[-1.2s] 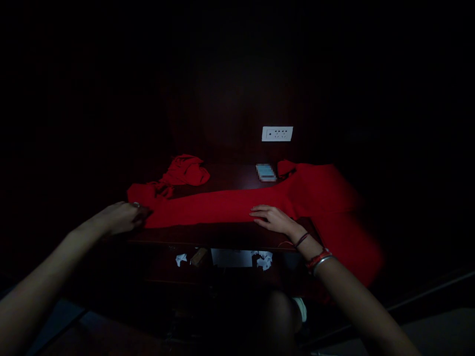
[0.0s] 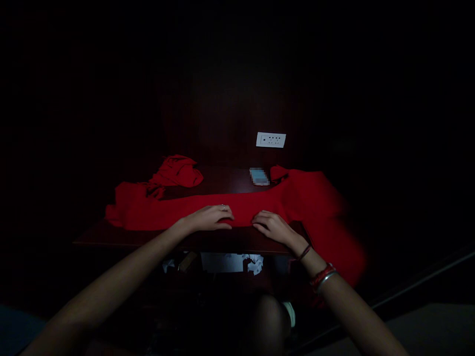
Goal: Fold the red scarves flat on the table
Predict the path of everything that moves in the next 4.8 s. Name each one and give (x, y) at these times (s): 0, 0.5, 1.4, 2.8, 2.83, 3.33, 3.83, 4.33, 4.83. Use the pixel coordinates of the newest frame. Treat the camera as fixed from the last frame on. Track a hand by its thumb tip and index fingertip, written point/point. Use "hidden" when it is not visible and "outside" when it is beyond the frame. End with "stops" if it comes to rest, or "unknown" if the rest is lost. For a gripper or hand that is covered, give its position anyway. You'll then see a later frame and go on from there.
long red fringed scarf: (240, 209) (235, 208) (241, 210) (226, 211) (226, 211) (224, 203) (227, 203) (232, 203) (233, 201)
left hand: (231, 222)/(233, 220) (228, 213)/(225, 200) (237, 212)/(234, 198) (186, 201)/(186, 201) (188, 198)/(187, 198) (176, 192)/(177, 191) (157, 199)/(157, 198) (165, 194)/(160, 193) (137, 179)/(138, 179)
right hand: (254, 222)/(249, 222) (242, 213)/(243, 203) (247, 205)/(249, 194) (217, 194)/(215, 193) (216, 194)/(215, 194) (223, 180)/(221, 182) (230, 180)/(227, 182) (239, 182)/(238, 184) (243, 183)/(241, 184)

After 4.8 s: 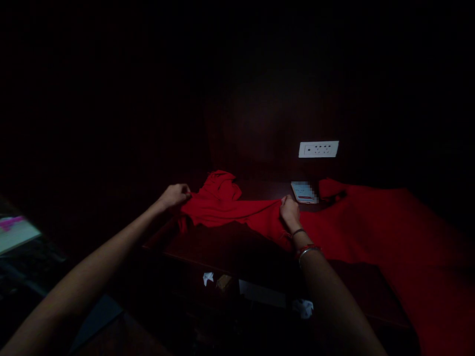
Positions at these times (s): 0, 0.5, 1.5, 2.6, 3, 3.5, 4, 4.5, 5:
long red fringed scarf: (273, 221) (271, 217) (264, 227) (266, 224) (266, 223) (266, 223) (267, 225) (278, 233) (289, 232)
left hand: (187, 195)/(188, 194) (162, 166)/(158, 169) (212, 224)/(216, 212) (242, 230)/(249, 228) (248, 233)/(251, 232) (246, 234)/(247, 235) (242, 238)/(245, 242) (272, 225)/(271, 225) (282, 228)/(280, 217)
right hand: (285, 201)/(283, 201) (283, 192)/(279, 193) (287, 258)/(282, 241) (277, 251)/(274, 240) (276, 250)/(275, 239) (282, 242)/(282, 244) (283, 248)/(280, 249) (296, 254)/(294, 236) (312, 248)/(313, 231)

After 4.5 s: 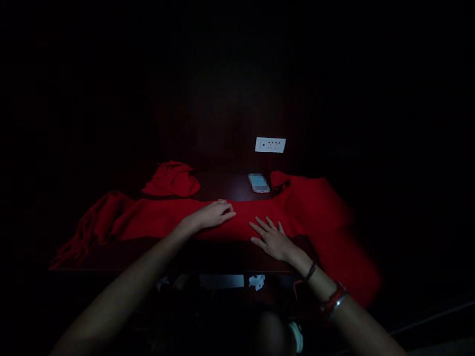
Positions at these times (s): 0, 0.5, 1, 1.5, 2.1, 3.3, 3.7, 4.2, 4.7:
long red fringed scarf: (236, 222) (246, 220) (250, 219) (249, 219) (252, 218) (235, 218) (229, 218) (235, 218) (233, 215)
left hand: (231, 216)/(230, 216) (240, 218)/(238, 207) (245, 215)/(243, 204) unknown
right hand: (252, 238)/(250, 223) (265, 231)/(265, 217) (257, 214)/(261, 205) (258, 217)/(261, 207) (264, 222)/(268, 209) (248, 219)/(251, 208) (238, 220)/(239, 209) (255, 238)/(249, 233) (241, 238)/(240, 229)

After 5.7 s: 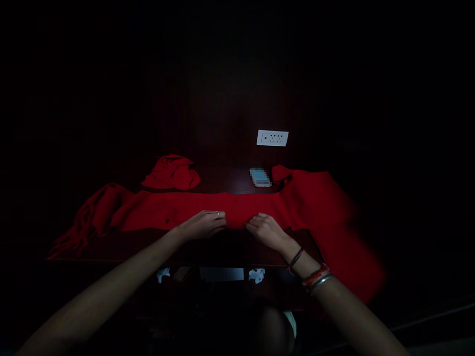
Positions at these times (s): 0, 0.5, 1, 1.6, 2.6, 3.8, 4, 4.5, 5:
left hand: (224, 226)/(222, 228) (209, 223)/(215, 228) (199, 222)/(208, 226) (188, 228)/(197, 231) (227, 218)/(227, 203) unknown
right hand: (247, 228)/(249, 230) (250, 229)/(250, 230) (251, 228)/(248, 228) (254, 230)/(249, 232) (247, 232)/(241, 219) (261, 213)/(262, 203) (259, 212)/(261, 201) (245, 224)/(242, 214) (241, 233)/(238, 225)

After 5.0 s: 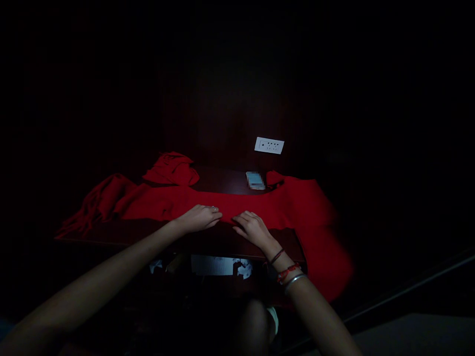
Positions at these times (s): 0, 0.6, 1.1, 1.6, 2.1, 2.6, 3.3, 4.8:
left hand: (217, 220)/(218, 220) (219, 223)/(216, 225) (216, 224)/(215, 227) (217, 223)/(216, 227) (233, 214)/(231, 203) (233, 214)/(231, 201) (234, 213)/(229, 198) (230, 199)/(229, 193)
right hand: (235, 227)/(232, 220) (246, 226)/(245, 227) (258, 226)/(255, 228) (269, 228)/(263, 225) (246, 219)/(249, 210) (244, 213)/(246, 205) (239, 209)/(240, 199) (256, 232)/(250, 222)

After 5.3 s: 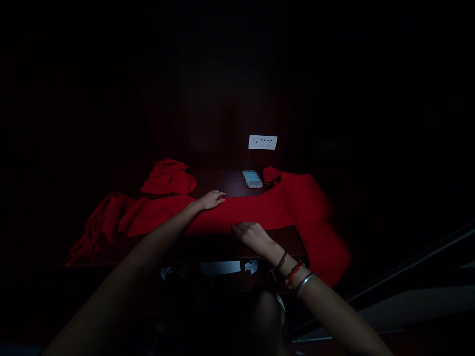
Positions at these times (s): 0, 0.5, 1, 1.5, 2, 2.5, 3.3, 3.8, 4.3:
long red fringed scarf: (233, 213) (232, 212) (231, 210) (259, 187) (295, 203) (297, 206) (262, 210) stops
left hand: (225, 201)/(226, 196) (221, 199)/(219, 200) (224, 195)/(228, 192) (263, 162)/(266, 158) (315, 176)/(318, 173) (290, 203)/(294, 189) (205, 216)/(218, 214) (204, 210)/(216, 208) (196, 202)/(207, 201)
right hand: (237, 234)/(236, 233) (231, 236)/(226, 234) (233, 228)/(233, 232) (286, 200)/(282, 196) unknown

